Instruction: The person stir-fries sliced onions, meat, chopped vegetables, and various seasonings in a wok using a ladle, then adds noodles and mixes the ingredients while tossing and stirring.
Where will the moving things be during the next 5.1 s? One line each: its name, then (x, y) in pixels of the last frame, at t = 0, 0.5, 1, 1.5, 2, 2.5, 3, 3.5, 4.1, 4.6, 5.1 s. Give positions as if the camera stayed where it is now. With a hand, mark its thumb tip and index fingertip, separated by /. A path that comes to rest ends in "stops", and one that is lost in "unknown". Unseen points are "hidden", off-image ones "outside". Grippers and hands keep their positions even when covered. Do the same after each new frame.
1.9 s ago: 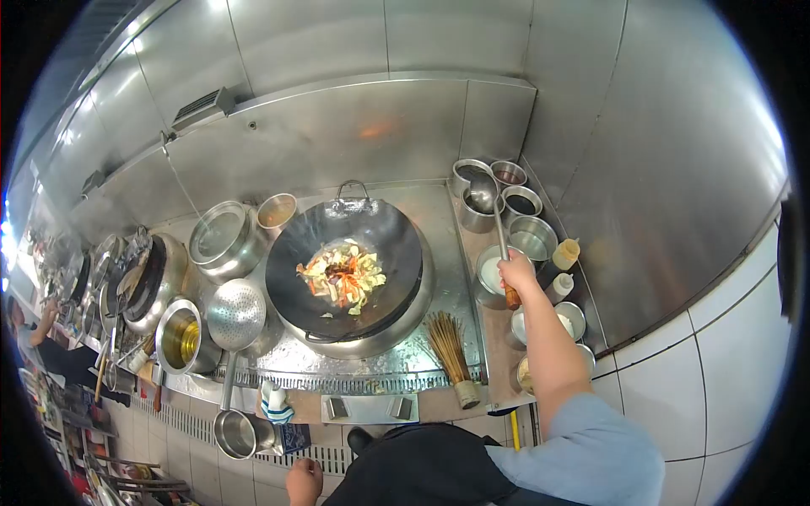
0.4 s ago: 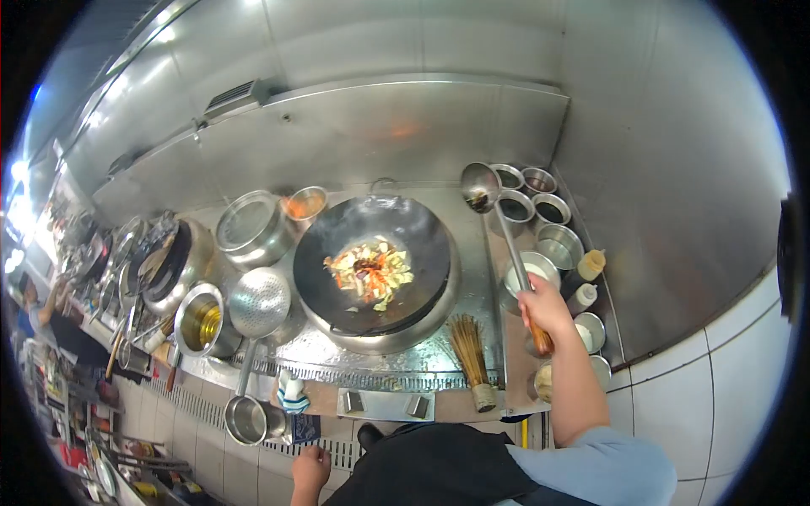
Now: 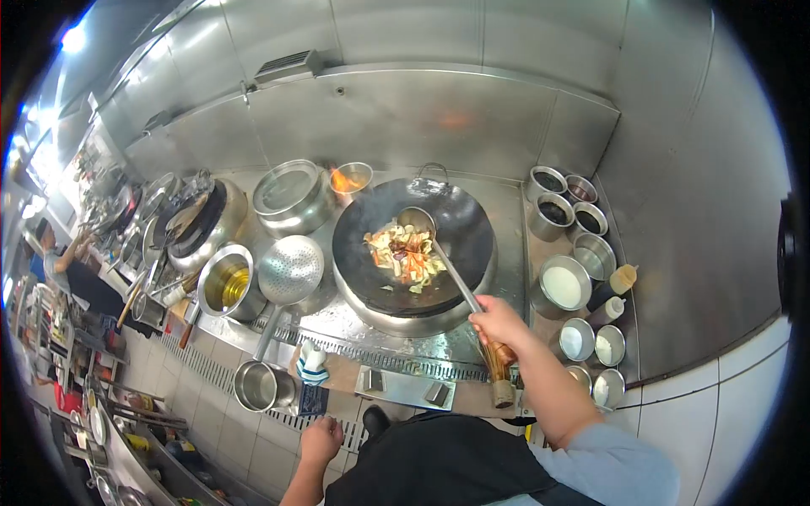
steel ladle with light wooden handle: (447, 263) (417, 264) (455, 260) (599, 231) (601, 244) (611, 241) (539, 231) (451, 233) (432, 281) (413, 280) (492, 365)
left hand: (339, 426)/(334, 426) (332, 427)/(327, 427) (338, 410)/(333, 412) (335, 427)/(328, 428) (330, 407)/(323, 403) (339, 408)/(332, 404) (338, 421)/(332, 424) (324, 432)/(319, 432) (397, 362)/(400, 354) (382, 342)/(369, 345) (449, 387)/(441, 370)
right hand: (471, 318)/(466, 302) (487, 307)/(473, 281) (492, 338)/(490, 311) (583, 272)/(584, 269) (591, 268)/(591, 271) (601, 264)/(605, 265) (551, 293)/(546, 276) (466, 287)/(469, 265) (425, 362)/(436, 348) (616, 404)/(618, 408) (598, 403)/(592, 400)

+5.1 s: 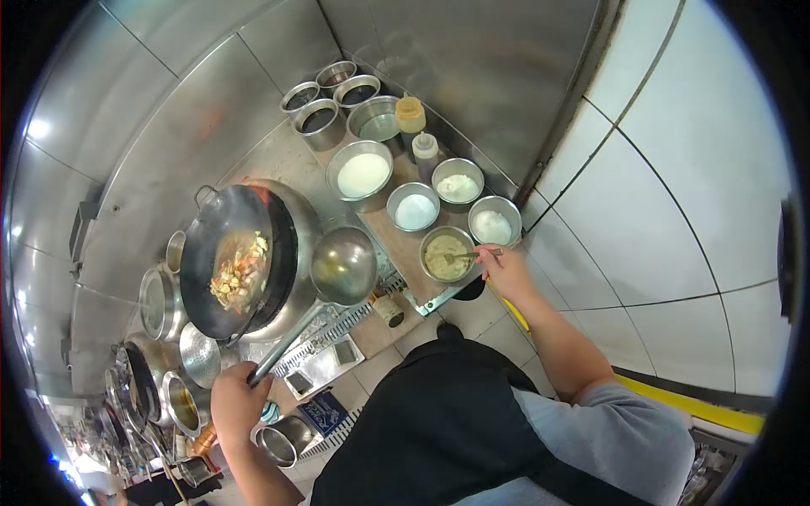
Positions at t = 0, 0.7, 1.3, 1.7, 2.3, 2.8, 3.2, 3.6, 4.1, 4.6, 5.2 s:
steel ladle with light wooden handle: (297, 328) (323, 336) (331, 296) (318, 307) (319, 306) (342, 283) (328, 295) (339, 304) (316, 305) (249, 247) (272, 276)
small metal seasoning spoon: (468, 256) (483, 247) (478, 186) (474, 195) (488, 194) (518, 218) (524, 231) (511, 226) (474, 242) stops
left hand: (269, 379)/(254, 370) (290, 376)/(279, 372) (293, 335)/(280, 327) (283, 346)/(270, 339) (284, 343)/(270, 336) (303, 318)/(292, 310) (293, 335)/(280, 325) (304, 343)/(290, 336) (299, 356)/(290, 349) (276, 288)/(245, 268) (426, 118)/(395, 104)
right hand: (481, 252)/(476, 251) (504, 237)/(493, 241) (485, 184)/(485, 181) (487, 187)/(480, 190) (511, 192)/(502, 190) (532, 212)/(525, 213) (546, 227)/(537, 227) (541, 216)/(526, 218) (501, 231)/(510, 204) (308, 321)/(296, 302) (354, 336)/(344, 331)

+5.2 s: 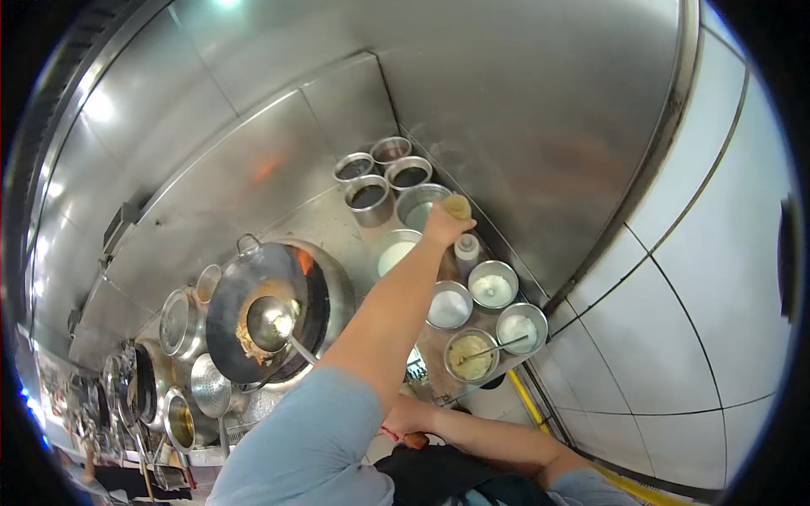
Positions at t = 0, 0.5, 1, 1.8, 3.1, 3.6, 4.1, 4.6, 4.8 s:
steel ladle with light wooden handle: (302, 350) (310, 346) (263, 351) (246, 374) (261, 314) (299, 318) (277, 325) (265, 328) (273, 333)
yellow-capped squeeze bottle of dark sauce: (454, 215) (326, 170) (213, 350) (204, 369) (393, 187) (464, 215) (461, 221) stops
left hand: (472, 220)/(444, 199) (309, 163)/(296, 152) (218, 364)/(199, 348) (211, 379)/(199, 362) (414, 186)/(388, 166) (476, 220)/(459, 196) (368, 286)/(352, 253) outside outside
right hand: (370, 420)/(361, 413) (356, 395)/(359, 391) (312, 399)/(308, 393) (283, 417)/(283, 414) (326, 369)/(323, 362) (359, 378)/(345, 360) (343, 327)/(329, 318) (314, 329)/(291, 323) (332, 329)/(306, 323)

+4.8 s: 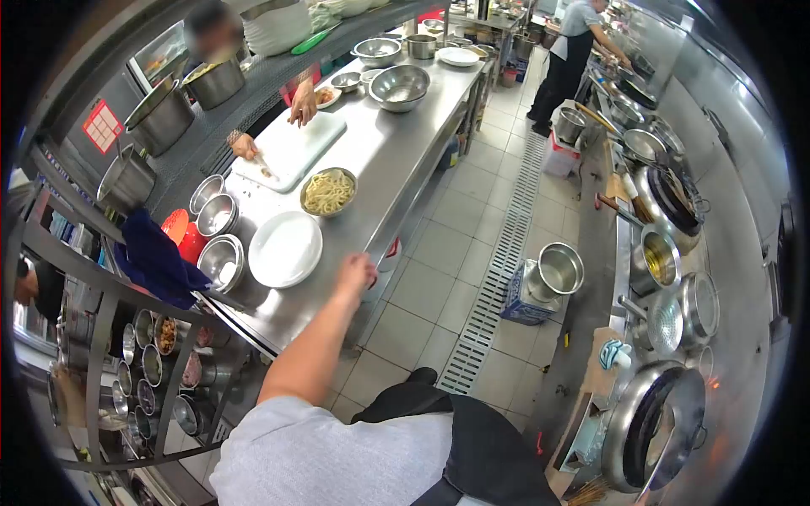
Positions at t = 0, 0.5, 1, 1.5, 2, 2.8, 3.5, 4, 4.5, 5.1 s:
steel ladle with light wooden handle: (658, 462) (652, 484) (663, 472) (660, 469) (632, 488) (674, 465) (679, 448) (656, 457) stops
steel noodle bowl: (328, 194) (336, 189) (470, 201) (665, 345) (704, 427) (705, 374) (600, 295) (497, 309) (391, 276) (330, 161)
portion of thick noodles: (328, 192) (336, 188) (465, 200) (655, 337) (691, 428) (664, 428) stops
left hand: (366, 253)/(368, 256) (339, 195)/(342, 194) (444, 214)/(449, 213) (647, 331)/(645, 332) (702, 413)/(704, 409) (705, 356)/(710, 349) (586, 288)/(588, 288) (476, 309)/(476, 307) (378, 290)/(376, 286) (363, 187)/(370, 194)
right hand: (625, 505)/(641, 488) (624, 501)/(632, 496) (635, 491)/(644, 489) outside/(637, 501) outside outside/(651, 499) (648, 479)/(660, 476) (536, 425)/(546, 421) (532, 424)/(531, 431) (502, 367)/(506, 364)

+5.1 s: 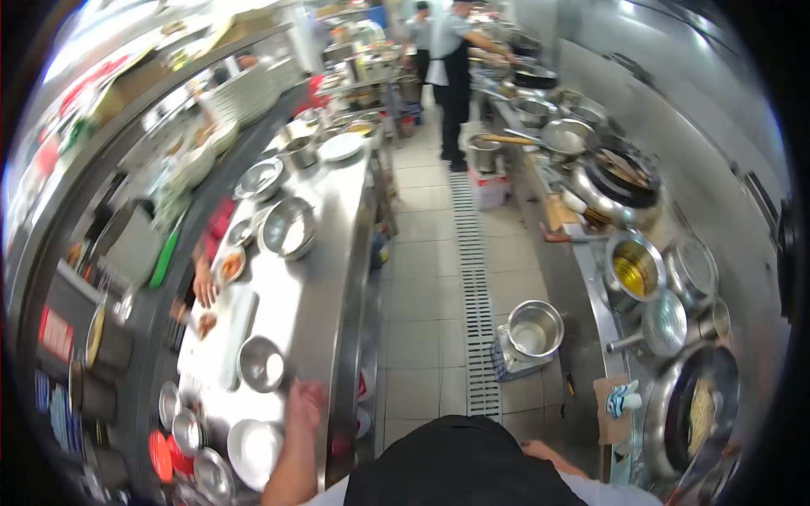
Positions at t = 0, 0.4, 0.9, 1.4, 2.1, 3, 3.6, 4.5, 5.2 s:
fine mesh skimmer with wire handle: (623, 168) (623, 168) (623, 168) (629, 154) (591, 97) (632, 126) (599, 94) (604, 95) (620, 98)
steel ladle with dark wooden handle: (587, 237) (587, 237) (587, 237) (587, 237) (587, 237) (587, 237) (620, 212) (575, 410) (580, 423)
left hand: (295, 379)/(306, 383) (383, 305)/(388, 311) (384, 282)/(381, 288) (410, 211)/(405, 215) (471, 143)/(471, 146) (574, 129)/(577, 133) (558, 107)/(558, 112) (593, 111)/(592, 115) (598, 115)/(598, 118)
right hand: (515, 450)/(519, 442) (509, 370)/(512, 365) (573, 170)/(589, 182) (615, 155)/(619, 161) (598, 103)/(599, 106) (569, 139)/(573, 144) (574, 221)/(575, 229) (575, 394)/(571, 394) (578, 414)/(576, 413)

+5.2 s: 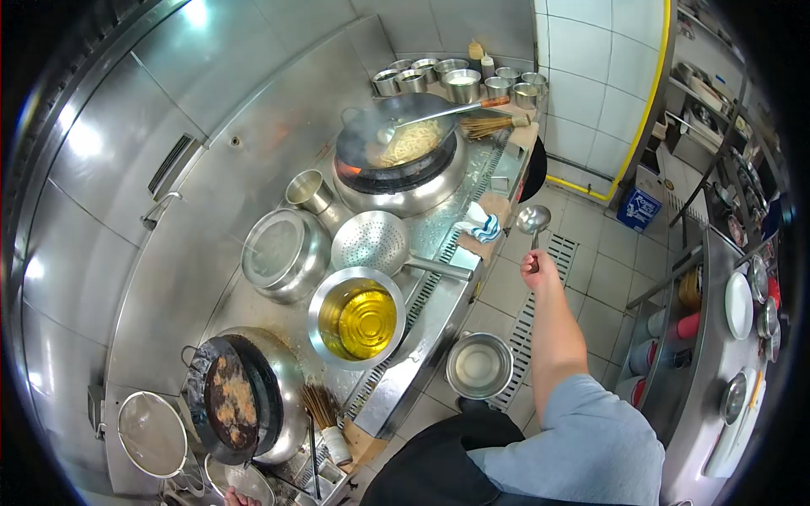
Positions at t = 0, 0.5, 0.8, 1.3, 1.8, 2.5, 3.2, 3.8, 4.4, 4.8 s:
fine mesh skimmer with wire handle: (152, 434) (156, 442) (157, 447) (154, 435) (158, 450) outside outside outside outside outside
steel ladle with dark wooden handle: (534, 240) (530, 232) (537, 238) (533, 231) (549, 234) (297, 216) (204, 436) (198, 429) (213, 447) (211, 455)
scoop of fried food pieces: (195, 466) (195, 466) (195, 466) (195, 466) (195, 466) (195, 466) (195, 466) (193, 482) (191, 483) (185, 481)
left hand: (216, 478)/(222, 478) (221, 487)/(225, 482) (223, 490)/(227, 486) (223, 486)/(229, 488) (230, 502)/(235, 498) outside outside outside outside outside
right hand: (530, 250)/(531, 253) (526, 247)/(529, 250) (531, 249)/(533, 251) (529, 241)/(532, 244) (536, 254)/(540, 259) (340, 409)/(337, 395) (185, 456)/(178, 460) (159, 469)/(160, 466) (179, 484)/(188, 486) (180, 490)/(188, 494)

